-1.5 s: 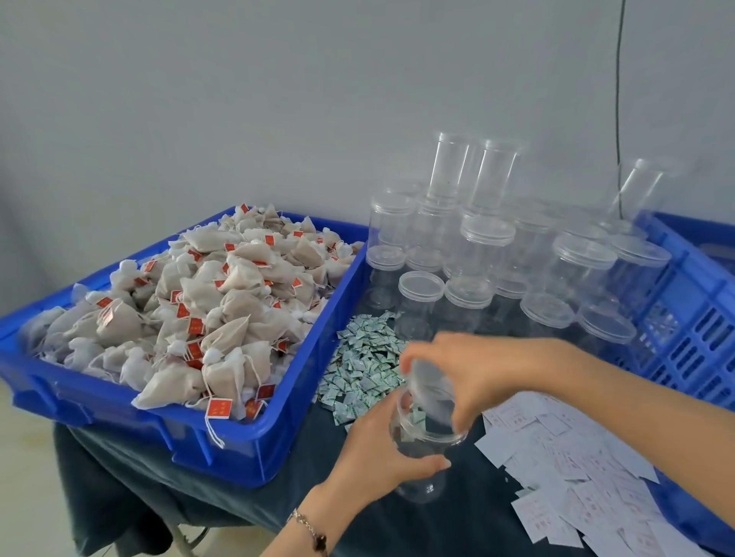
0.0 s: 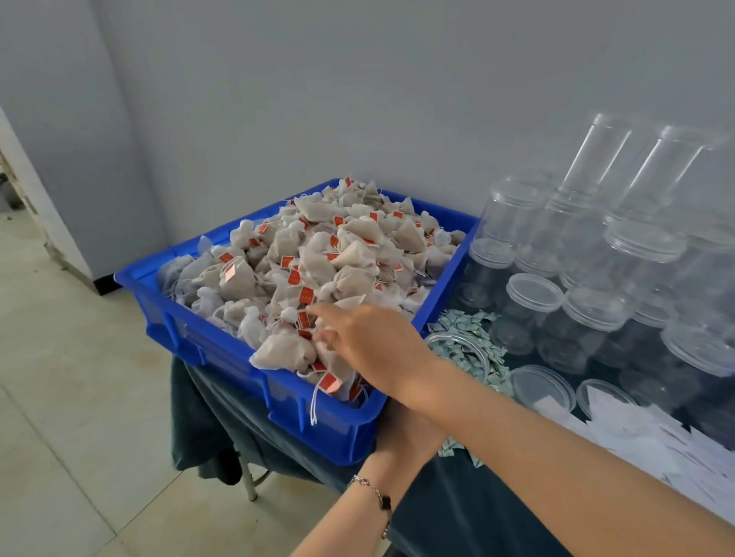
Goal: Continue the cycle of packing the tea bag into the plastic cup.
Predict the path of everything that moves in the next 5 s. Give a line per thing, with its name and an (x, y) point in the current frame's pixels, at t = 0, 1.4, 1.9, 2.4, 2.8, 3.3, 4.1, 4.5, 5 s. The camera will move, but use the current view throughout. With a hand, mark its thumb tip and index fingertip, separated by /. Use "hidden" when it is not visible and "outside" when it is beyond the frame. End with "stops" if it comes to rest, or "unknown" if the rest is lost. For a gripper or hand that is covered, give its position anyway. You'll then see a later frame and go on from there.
clear plastic cup: hidden (459, 374) (445, 381) (451, 363) (448, 377) (442, 394) (444, 377) stops
tea bag with red tag: hidden (360, 366) (446, 389) hidden hidden hidden hidden hidden hidden
tea bag with red tag: hidden (366, 345) (366, 345) (338, 339) (415, 317) hidden hidden hidden hidden
tea bag with red tag: hidden hidden hidden hidden (339, 362) (339, 362) (454, 378) (450, 378) (446, 378)
tea bag with red tag: hidden hidden hidden hidden hidden hidden (359, 293) (349, 276) (447, 290)
right hand: (317, 327)/(303, 301) (368, 344)/(369, 342) (426, 344)/(420, 340) (346, 335)/(319, 313) (418, 278)/(400, 262) (354, 330)/(344, 321) (449, 350)/(438, 347) (343, 297)/(315, 282) (449, 261)/(448, 259)

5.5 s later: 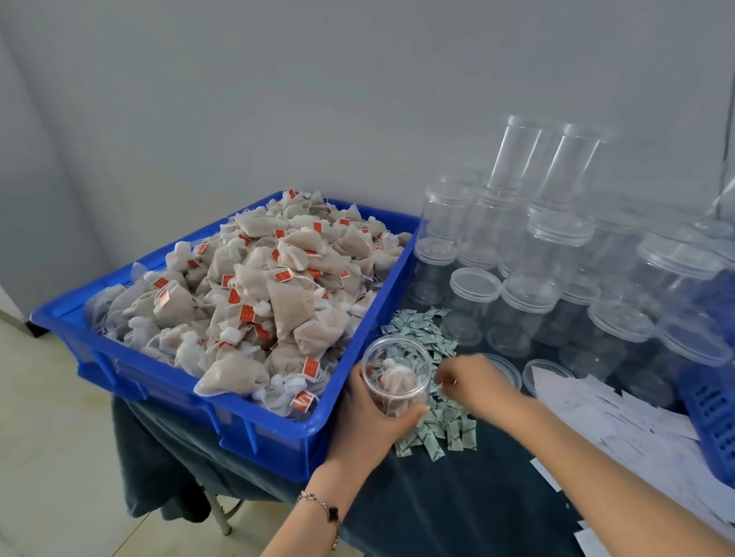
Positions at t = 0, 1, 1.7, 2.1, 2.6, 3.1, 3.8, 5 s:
clear plastic cup: (396, 376) (400, 372) (573, 428) (557, 425) (556, 426) (551, 420) outside hidden
tea bag with red tag: (397, 378) (402, 377) (567, 434) (556, 431) (553, 431) hidden hidden hidden
white paper label: hidden hidden hidden hidden (622, 392) (569, 428) outside hidden
left hand: (431, 411)/(372, 357) (439, 408)/(383, 358) (615, 480)/(547, 404) (601, 482)/(529, 407) (599, 481)/(528, 410) (599, 465)/(532, 411) outside outside
right hand: (442, 385)/(431, 381) (418, 336)/(415, 337) (604, 426)/(592, 413) (559, 442)/(552, 433) (616, 396)/(616, 391) (584, 437)/(558, 402) outside outside

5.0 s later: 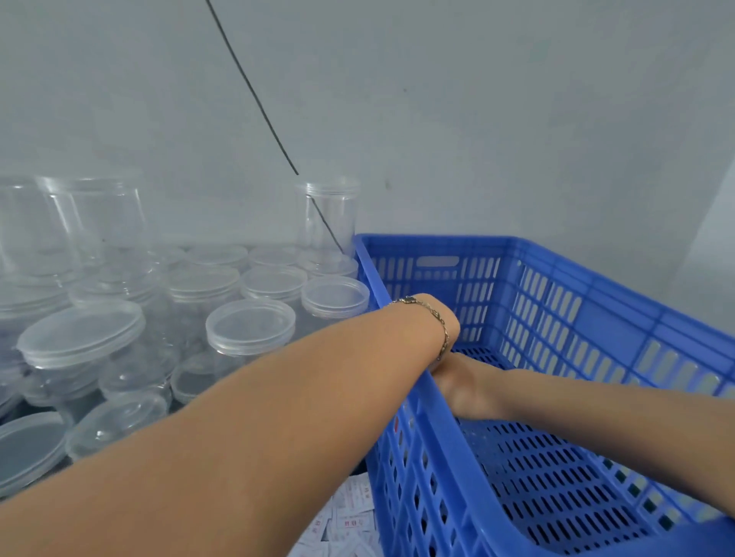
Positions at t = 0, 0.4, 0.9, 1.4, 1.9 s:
clear plastic cup: (328, 224) (328, 224) (328, 222) (221, 240) outside
clear round lid: (328, 186) (328, 186) (330, 189) (213, 162) outside
left hand: (422, 366)/(415, 353) (377, 207)/(384, 190) (331, 265)/(290, 221) (242, 211)/(161, 192) outside
right hand: (428, 397)/(426, 404) (430, 216)/(410, 220) (374, 251)/(363, 227) (276, 221)/(249, 218) outside

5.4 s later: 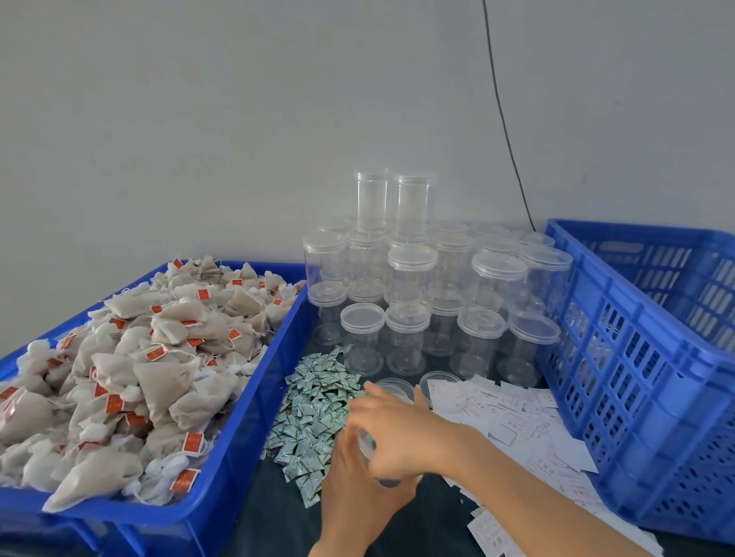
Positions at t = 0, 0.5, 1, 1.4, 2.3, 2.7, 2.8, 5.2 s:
clear plastic cup: hidden hidden (386, 454) (389, 443) (302, 395) (292, 409) (294, 413) (295, 401)
clear round lid: (379, 436) (378, 428) (379, 434) (441, 390) (415, 390) (402, 390) stops
right hand: (377, 457)/(350, 436) (356, 452)/(367, 409) (402, 444)/(349, 430) (432, 393)/(453, 359) (336, 348)/(327, 346) (195, 334)/(194, 345) (182, 352)/(192, 363) (267, 362)/(265, 364)

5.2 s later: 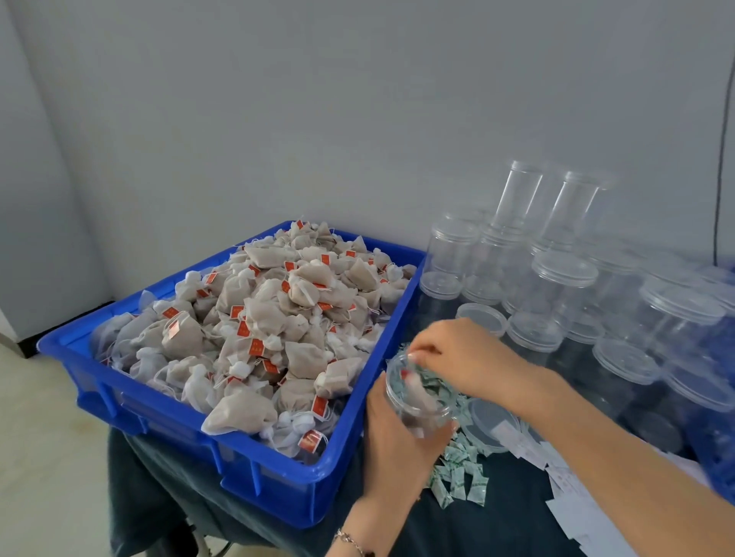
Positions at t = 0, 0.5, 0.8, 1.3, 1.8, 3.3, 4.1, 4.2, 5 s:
clear plastic cup: (419, 394) (413, 396) (409, 398) (402, 400) (399, 414) (406, 407) (416, 417) stops
tea bag with red tag: hidden (278, 330) (275, 327) (405, 403) hidden hidden hidden hidden hidden
tea bag with red tag: hidden hidden hidden hidden hidden (336, 294) (416, 414) (418, 413) (416, 419)
right hand: (406, 347)/(398, 348) (264, 342)/(268, 327) (295, 302)/(292, 299) (388, 361)/(381, 356) (323, 351)/(320, 350) (348, 286)/(348, 285) (449, 402)/(440, 404) (443, 423)/(437, 424) (425, 396)/(417, 399)

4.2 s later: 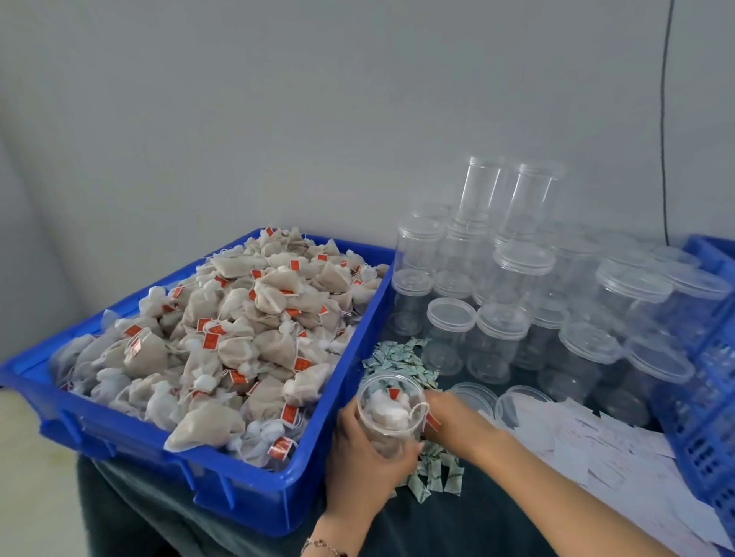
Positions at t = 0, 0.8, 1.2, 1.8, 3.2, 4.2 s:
clear plastic cup: (392, 413) (390, 415) (384, 414) (466, 402) (511, 462) outside
tea bag with red tag: (390, 410) (389, 416) (417, 415) (467, 414) (510, 469) outside
small green sachet: hidden (383, 400) (375, 401) (452, 389) hidden hidden
white paper label: hidden hidden hidden hidden (553, 485) outside
left hand: (421, 448)/(361, 395) (419, 449)/(359, 402) (417, 453)/(357, 401) (508, 443)/(438, 388) (542, 512)/(476, 442) outside
right hand: (418, 418)/(412, 419) (394, 393)/(386, 397) (405, 418)/(395, 440) (485, 386)/(456, 375) (557, 487)/(548, 485) outside

